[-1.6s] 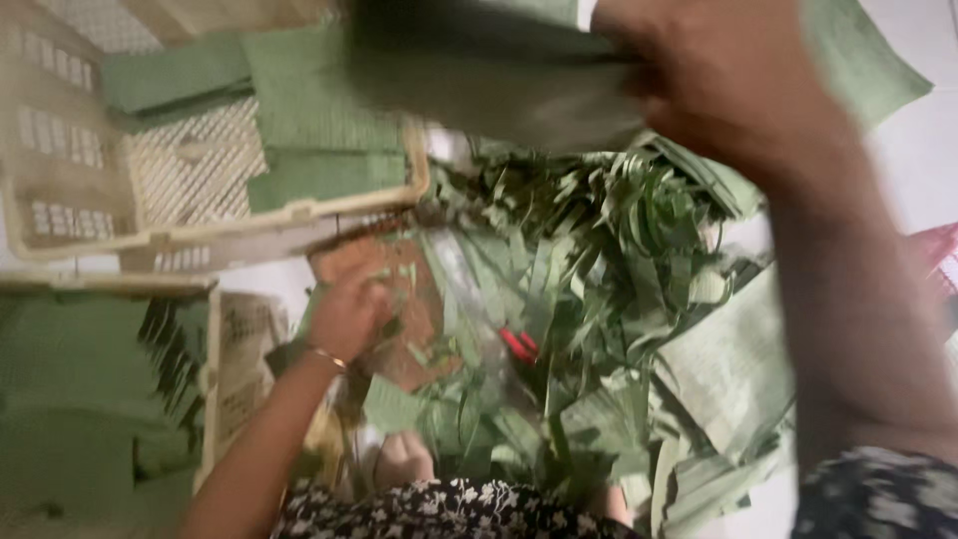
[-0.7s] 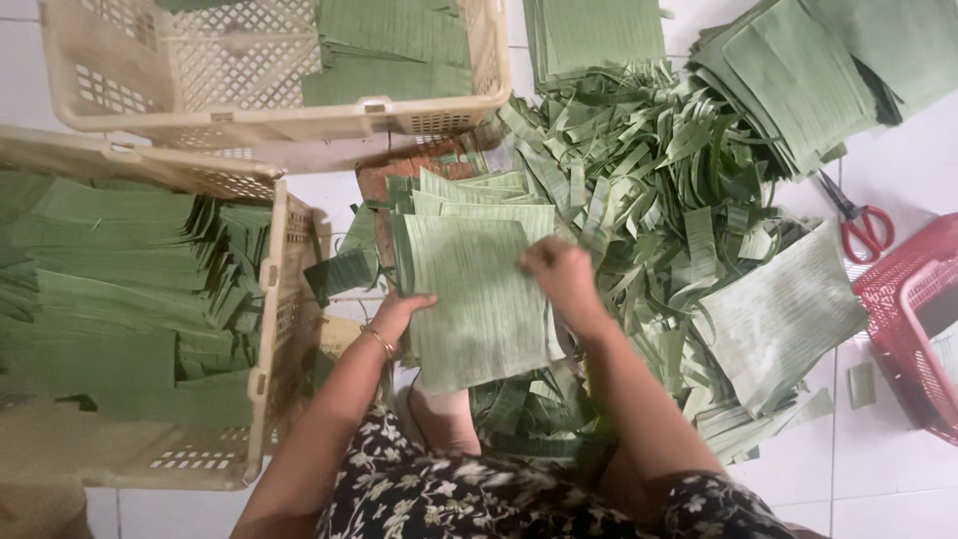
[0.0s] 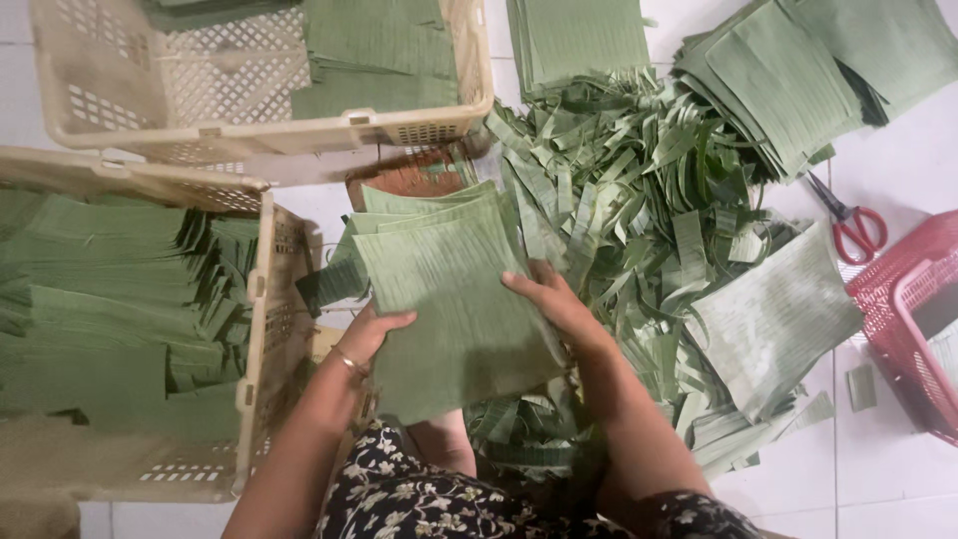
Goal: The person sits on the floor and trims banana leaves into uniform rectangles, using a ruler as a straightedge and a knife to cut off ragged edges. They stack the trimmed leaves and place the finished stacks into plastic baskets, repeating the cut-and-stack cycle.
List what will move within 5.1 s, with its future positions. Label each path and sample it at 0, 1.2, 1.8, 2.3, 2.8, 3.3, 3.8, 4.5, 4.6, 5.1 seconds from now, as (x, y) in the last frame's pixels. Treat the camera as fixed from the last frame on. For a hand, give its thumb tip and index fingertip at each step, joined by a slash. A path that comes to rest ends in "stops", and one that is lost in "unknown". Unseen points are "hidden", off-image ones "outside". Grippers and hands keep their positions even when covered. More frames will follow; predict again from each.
stack of banana leaf sheets: (455, 302) (454, 249) (455, 270) (438, 259) (439, 254) (431, 248) (399, 258) stops
metal ruler: (525, 255) (525, 255) (525, 255) (525, 255) (525, 255) (525, 255) (477, 282) (480, 285) (480, 285) (472, 276)
red utility knife: (548, 286) (548, 286) (548, 286) (548, 286) (548, 286) (548, 286) (548, 286) (547, 283) (558, 279) (559, 243)
left hand: (413, 314)/(416, 289) (399, 291)/(404, 272) (426, 306)/(412, 299) (376, 252)/(368, 218) (421, 211)/(420, 167) (459, 276)/(452, 232) (461, 274)/(429, 215) (478, 287)/(444, 214) stops
right hand: (504, 283)/(527, 264) (506, 296)/(510, 261) (481, 317)/(487, 302) (436, 311)/(441, 313) (454, 298)/(456, 299) (522, 297)/(537, 293) (495, 308)/(504, 300) (554, 298)/(561, 289) (572, 295)/(576, 290) (534, 282)/(536, 262)

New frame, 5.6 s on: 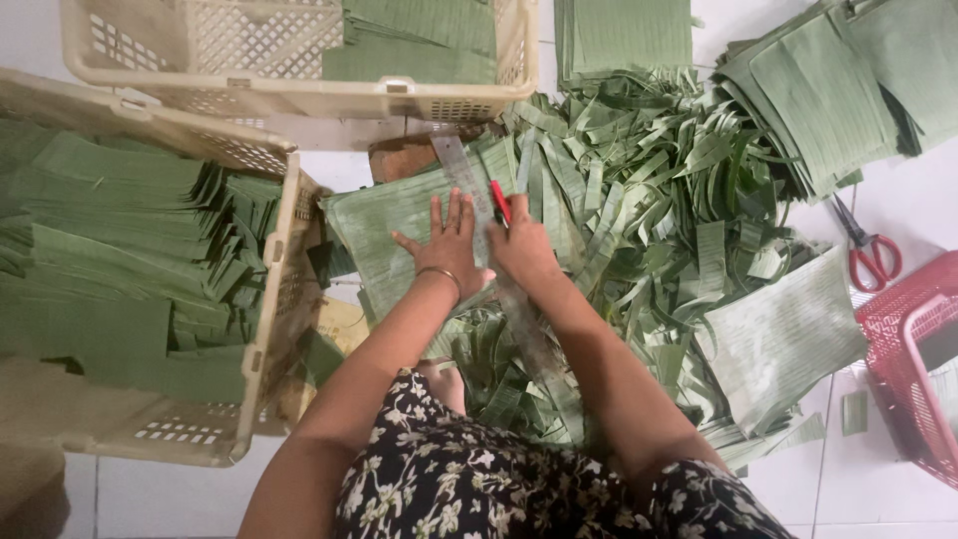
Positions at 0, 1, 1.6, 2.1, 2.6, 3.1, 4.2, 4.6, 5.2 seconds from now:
red utility knife: (500, 205) (484, 188) (541, 327) (489, 190) (491, 210) (550, 324) (504, 236) (557, 321) (477, 172)
right hand: (493, 222)/(510, 199) (476, 199)/(491, 195) (534, 345)/(544, 332) (482, 202)/(498, 195) (490, 229)/(502, 224) (545, 346)/(550, 319) (502, 253)/(514, 246) (555, 342)/(564, 329) (472, 183)/(489, 181)

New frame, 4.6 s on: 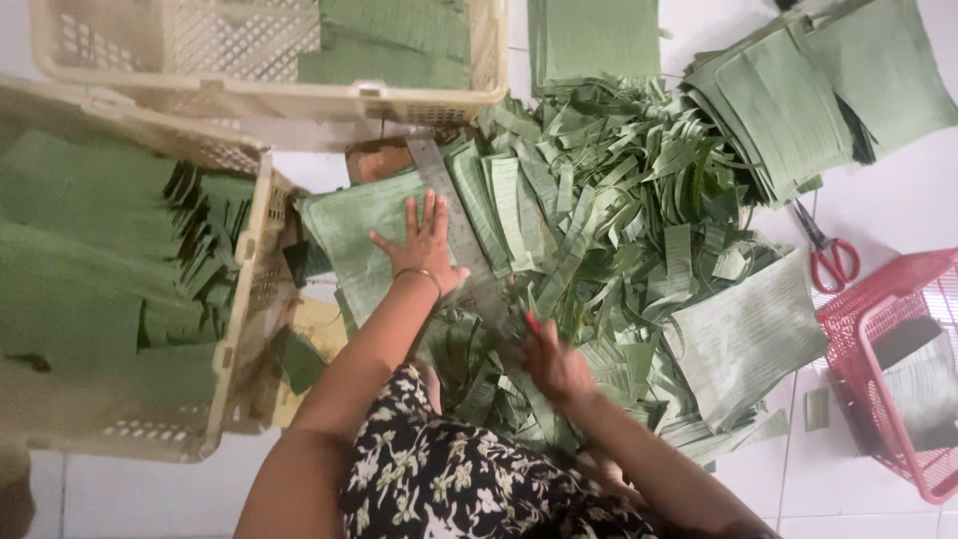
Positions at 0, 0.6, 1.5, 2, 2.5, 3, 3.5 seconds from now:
red utility knife: (533, 322) (453, 176) (539, 362) stops
bunch of leaf offcut strips: (495, 207) (495, 207) (495, 207) (469, 199) (479, 177) (500, 137) (546, 179)
left hand: (464, 275)/(439, 199) (464, 277)/(439, 202) (467, 275)/(462, 202) (470, 279)/(466, 220) (460, 279)/(443, 205) (467, 278)/(442, 208) (496, 262)/(457, 189)
right hand: (532, 343)/(542, 330) (450, 187)/(468, 185) (513, 193)/(497, 150) (483, 181)/(484, 157) (458, 204)/(503, 179) (508, 191)/(534, 161) (525, 205)/(557, 150)

